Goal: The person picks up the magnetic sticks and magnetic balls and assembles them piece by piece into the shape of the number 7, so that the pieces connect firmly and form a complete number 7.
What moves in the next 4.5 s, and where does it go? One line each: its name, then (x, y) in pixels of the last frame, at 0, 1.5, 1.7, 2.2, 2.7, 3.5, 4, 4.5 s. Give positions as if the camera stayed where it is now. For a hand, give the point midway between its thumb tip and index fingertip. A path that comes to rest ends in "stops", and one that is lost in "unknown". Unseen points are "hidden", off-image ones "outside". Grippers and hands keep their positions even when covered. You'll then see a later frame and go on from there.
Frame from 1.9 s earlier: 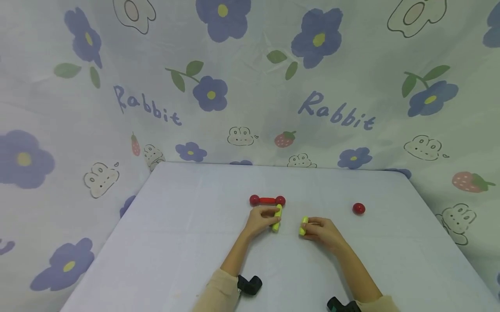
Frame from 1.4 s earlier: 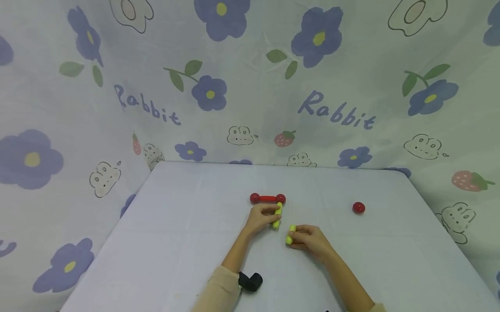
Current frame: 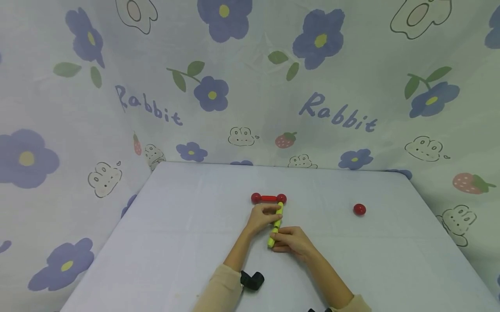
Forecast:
yellow magnetic stick: (273, 237) (274, 236) (276, 237) (302, 229) (304, 228) (304, 229) (298, 228) (292, 233)
right hand: (267, 238) (268, 236) (270, 236) (298, 229) (300, 229) (299, 231) (295, 227) (286, 232)

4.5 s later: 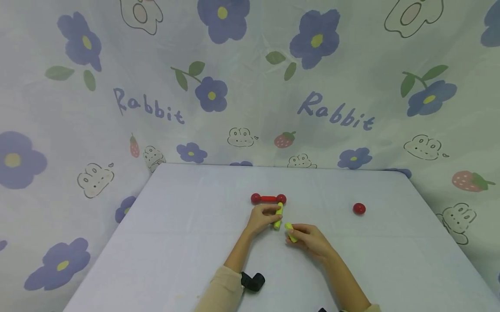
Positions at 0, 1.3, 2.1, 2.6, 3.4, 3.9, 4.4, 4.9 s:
yellow magnetic stick: (291, 232) (272, 241) (273, 236) (273, 235) stops
right hand: (285, 231) (267, 239) (268, 236) (268, 234) (268, 233) (269, 233) stops

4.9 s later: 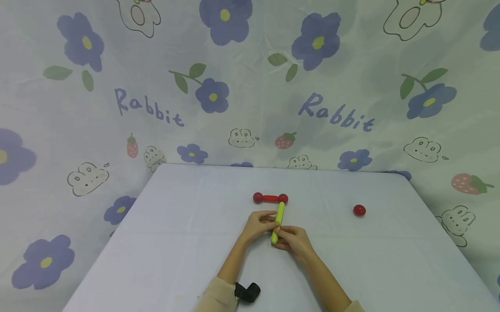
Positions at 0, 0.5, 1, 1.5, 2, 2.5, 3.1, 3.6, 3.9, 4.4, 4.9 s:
red magnetic ball: (359, 211) (359, 211) (359, 211) (359, 211) (359, 211) (359, 211) (359, 211) (359, 209) (358, 209) (355, 211) (333, 216)
right hand: (272, 232) (274, 231) (274, 235) (275, 234) (313, 225) (357, 223) (365, 213) (360, 210) (359, 210) (355, 212) (332, 217)

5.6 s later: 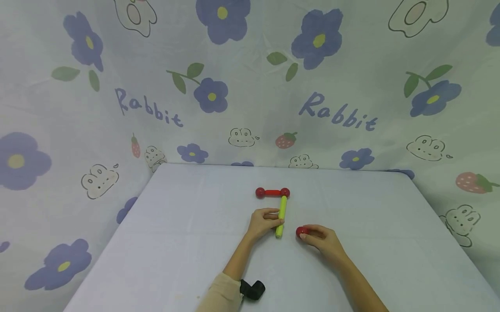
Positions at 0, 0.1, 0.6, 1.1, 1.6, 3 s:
red magnetic ball: (302, 232) (298, 236) (290, 243) (287, 242) (285, 242) (277, 242)
right hand: (299, 234) (295, 237) (286, 242) (282, 243) (281, 244) (275, 243)

